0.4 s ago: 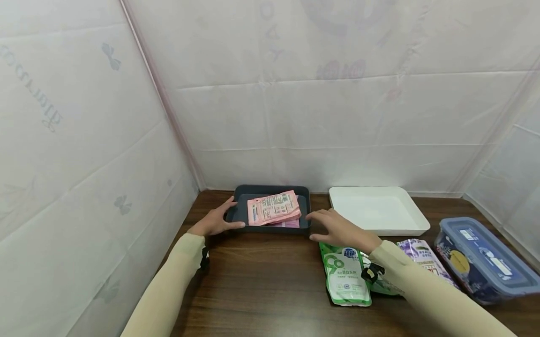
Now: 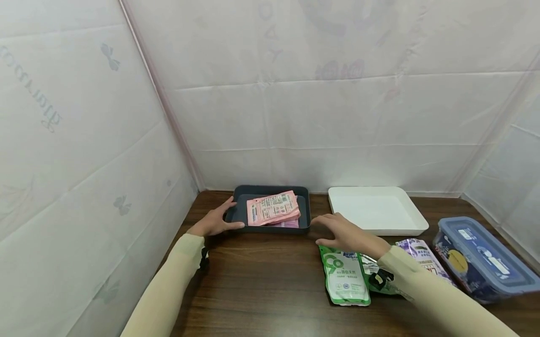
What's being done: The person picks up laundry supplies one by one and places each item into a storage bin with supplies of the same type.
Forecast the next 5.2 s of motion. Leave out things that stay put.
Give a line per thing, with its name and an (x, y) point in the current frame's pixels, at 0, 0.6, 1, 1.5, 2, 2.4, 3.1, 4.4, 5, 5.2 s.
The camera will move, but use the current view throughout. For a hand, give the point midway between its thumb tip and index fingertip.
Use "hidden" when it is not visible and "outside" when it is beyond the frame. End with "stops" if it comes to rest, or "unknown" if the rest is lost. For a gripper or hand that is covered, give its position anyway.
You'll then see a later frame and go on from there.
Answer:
right hand: (307, 233) (314, 240) (316, 245) (317, 249) (319, 252) stops

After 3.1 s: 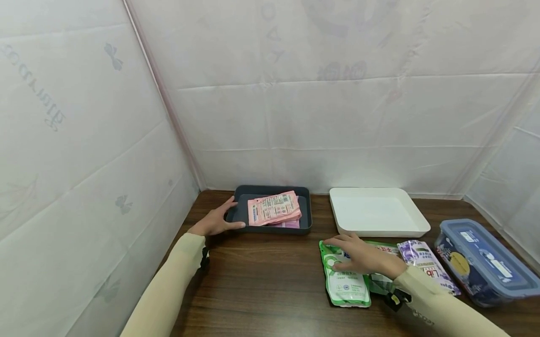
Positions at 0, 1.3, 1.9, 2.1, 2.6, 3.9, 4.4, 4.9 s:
right hand: (321, 256) (320, 258) (320, 256) (319, 254) (320, 253) (323, 245) stops

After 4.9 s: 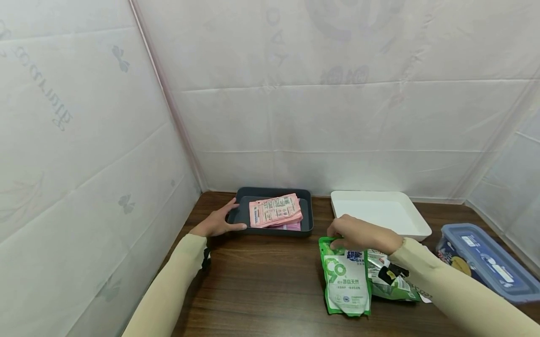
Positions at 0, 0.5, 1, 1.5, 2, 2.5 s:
green and white detergent pouch: (346, 277) (345, 276) (344, 275) (340, 269) (334, 256) hidden
right hand: (325, 250) (327, 249) (321, 248) (320, 244) (316, 235) unknown

